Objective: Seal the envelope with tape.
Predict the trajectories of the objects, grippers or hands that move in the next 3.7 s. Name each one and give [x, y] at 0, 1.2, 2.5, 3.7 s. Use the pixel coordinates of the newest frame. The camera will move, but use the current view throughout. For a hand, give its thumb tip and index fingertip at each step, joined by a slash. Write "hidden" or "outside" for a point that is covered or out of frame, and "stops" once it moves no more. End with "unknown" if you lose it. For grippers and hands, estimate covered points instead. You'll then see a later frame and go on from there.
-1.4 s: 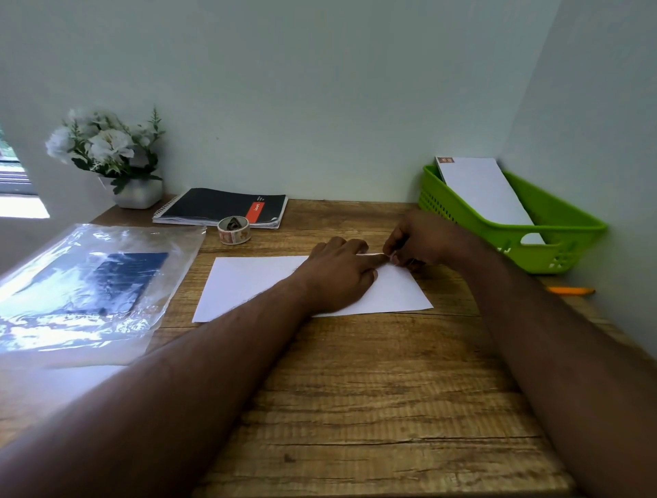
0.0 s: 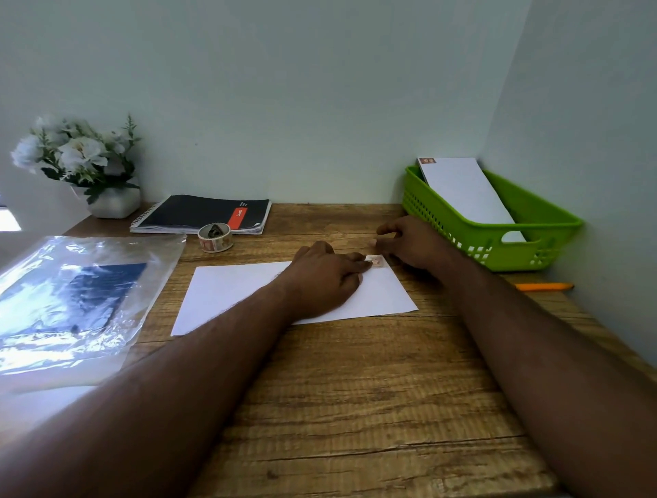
left hand: [360, 271]/[374, 257] [361, 271]/[363, 258] [351, 266]/[352, 249] [329, 240]/[317, 240]
right hand: [370, 241]/[376, 231] [372, 254]/[380, 223] [368, 248]/[381, 230] [371, 236]/[370, 237]

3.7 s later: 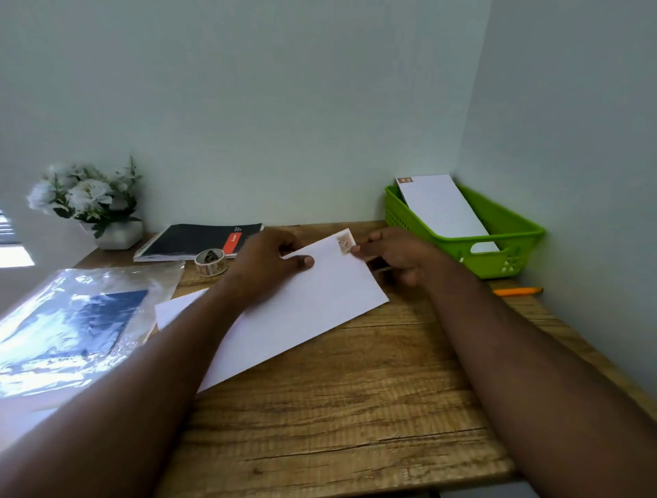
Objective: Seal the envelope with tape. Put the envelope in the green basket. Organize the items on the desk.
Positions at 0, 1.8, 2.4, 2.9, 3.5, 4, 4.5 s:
white envelope: [275, 306] [447, 206] [442, 206] stops
patterned tape roll: [210, 263] [210, 263] [210, 263] [210, 263] [224, 258] [522, 302] [546, 310]
left hand: [312, 259]/[301, 260] [448, 196]/[448, 201] [394, 169]/[390, 166] [176, 292]/[157, 254] [185, 300]/[186, 286] [427, 304]/[414, 287] [462, 299]/[449, 298]
right hand: [351, 253]/[351, 254] [496, 214]/[493, 214] [505, 190]/[499, 181] [212, 279]/[213, 245] [213, 264]/[221, 270] [503, 314]/[513, 293] [531, 316]/[554, 272]

